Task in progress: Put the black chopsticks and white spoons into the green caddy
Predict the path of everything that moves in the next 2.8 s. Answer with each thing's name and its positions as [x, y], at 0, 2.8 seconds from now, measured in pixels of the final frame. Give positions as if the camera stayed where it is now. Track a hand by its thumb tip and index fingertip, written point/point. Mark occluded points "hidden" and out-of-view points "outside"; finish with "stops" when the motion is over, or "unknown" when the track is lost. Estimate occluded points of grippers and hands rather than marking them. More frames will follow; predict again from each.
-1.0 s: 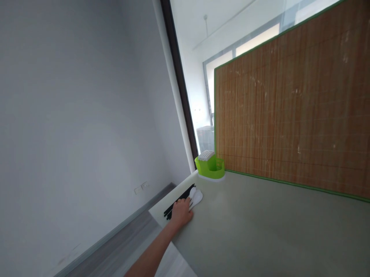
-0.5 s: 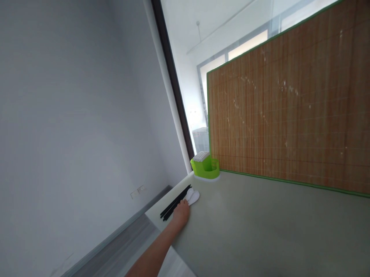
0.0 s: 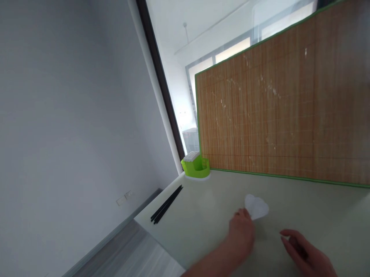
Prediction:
pair of black chopsticks: [166, 205] [202, 197]
white spoon: [249, 205] [299, 231]
white spoon: [256, 209] [314, 239]
white spoon: [261, 212] [327, 251]
left hand: [244, 224]/[245, 213] [202, 212]/[201, 206]
right hand: [284, 244]/[283, 237] [282, 258]/[274, 247]

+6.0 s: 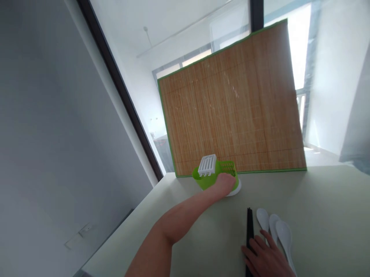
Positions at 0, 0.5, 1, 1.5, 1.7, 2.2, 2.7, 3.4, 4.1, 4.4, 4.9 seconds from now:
green utensil caddy: [215, 176] [239, 182] [241, 187] [244, 193] stops
pair of black chopsticks: [251, 229] [251, 229] [251, 229] [251, 229] [251, 229] [235, 260] [240, 262] [239, 253] [248, 254] [239, 236] [245, 235]
left hand: [235, 185]/[234, 185] [260, 193]/[260, 194] unknown
right hand: [247, 253]/[245, 252] [236, 266]/[244, 262] [235, 275]/[243, 276] outside outside [252, 259]/[256, 267] [255, 261]/[255, 264] [257, 257]/[254, 261] [256, 249]/[254, 254] [247, 238]/[247, 242] [250, 246]/[246, 247]

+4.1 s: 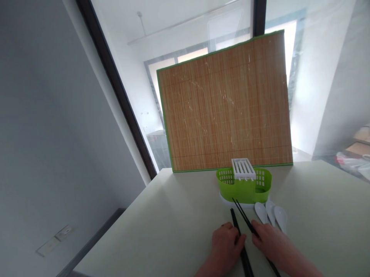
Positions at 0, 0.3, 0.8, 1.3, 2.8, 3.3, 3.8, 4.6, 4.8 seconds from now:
pair of black chopsticks: [254, 233] [253, 215] [257, 214] [257, 216] [231, 171] stops
pair of black chopsticks: [241, 242] [241, 242] [241, 242] [241, 242] [241, 242] [241, 242] [241, 235] [238, 234] [238, 229]
left hand: [242, 236]/[239, 241] [245, 211]/[243, 198] [259, 212]/[259, 209] [258, 217]/[261, 213] [230, 169]/[229, 167] [210, 176]/[212, 173] [235, 219]/[237, 221] [230, 216]/[232, 217] [227, 209]/[229, 212]
right hand: [256, 231]/[254, 235] [252, 219]/[252, 223] [254, 227]/[250, 229] [253, 232]/[246, 232] [255, 232]/[248, 233] [247, 260]/[242, 246] [258, 254]/[244, 243] [257, 248]/[246, 241] [258, 243]/[250, 241]

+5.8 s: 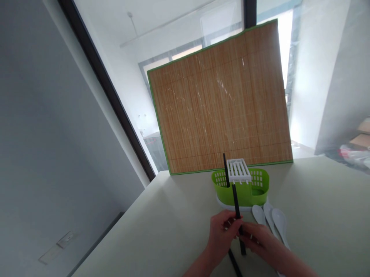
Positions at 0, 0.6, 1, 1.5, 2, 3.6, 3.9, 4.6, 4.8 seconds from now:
pair of black chopsticks: [239, 220] [237, 225] [200, 147] [219, 171] [225, 172] stops
pair of black chopsticks: [234, 263] [234, 263] [234, 263] [234, 263] [234, 263] hidden [223, 237] [230, 222] [234, 225]
left hand: [241, 223]/[242, 220] [237, 211]/[238, 206] [203, 138]/[202, 134] [220, 157]/[219, 158] [226, 161]/[226, 162] [202, 197]/[204, 195] [199, 195]/[202, 194] [227, 194]/[228, 191] [233, 199]/[236, 195]
right hand: [241, 236]/[244, 243] [241, 241]/[243, 247] [243, 232]/[239, 233] [242, 244]/[235, 247] [241, 246]/[236, 250] unknown

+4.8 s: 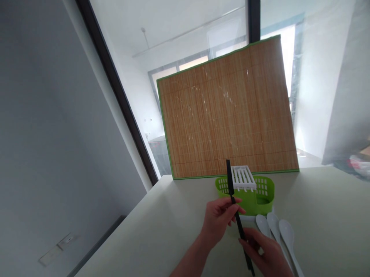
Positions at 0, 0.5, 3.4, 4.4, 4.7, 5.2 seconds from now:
pair of black chopsticks: [241, 231] [240, 238] [227, 178] stops
white spoon: [264, 227] [264, 227] [264, 227] [265, 241] [263, 239] [258, 241]
left hand: [238, 206]/[241, 202] [238, 221]/[242, 218] [224, 168]/[224, 170] [213, 202]/[216, 201] [216, 203]/[219, 203] [250, 223]/[252, 215]
right hand: [242, 243]/[240, 237] [240, 251]/[241, 256] [245, 255]/[239, 258] [265, 224]/[267, 227] [259, 221]/[263, 229] [258, 225]/[257, 223]

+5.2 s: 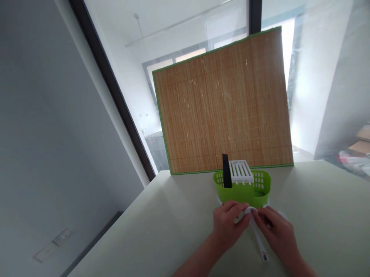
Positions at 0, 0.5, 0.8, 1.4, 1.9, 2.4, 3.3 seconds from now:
white spoon: [255, 229] [232, 191] [220, 164] [220, 174] stops
white spoon: [279, 236] [279, 236] [279, 236] [279, 236] [279, 236] [279, 236] [258, 235]
left hand: [247, 213]/[249, 206] [221, 173]/[223, 170] [212, 150]/[212, 150] [217, 167]/[217, 167] [219, 167]/[218, 167] [214, 179]/[214, 173] [244, 218]/[246, 212]
right hand: [255, 215]/[253, 214] [261, 214]/[256, 211] [269, 206]/[267, 201] [278, 207]/[275, 205] [278, 208]/[274, 207] [273, 209]/[273, 211] [256, 219]/[253, 216]

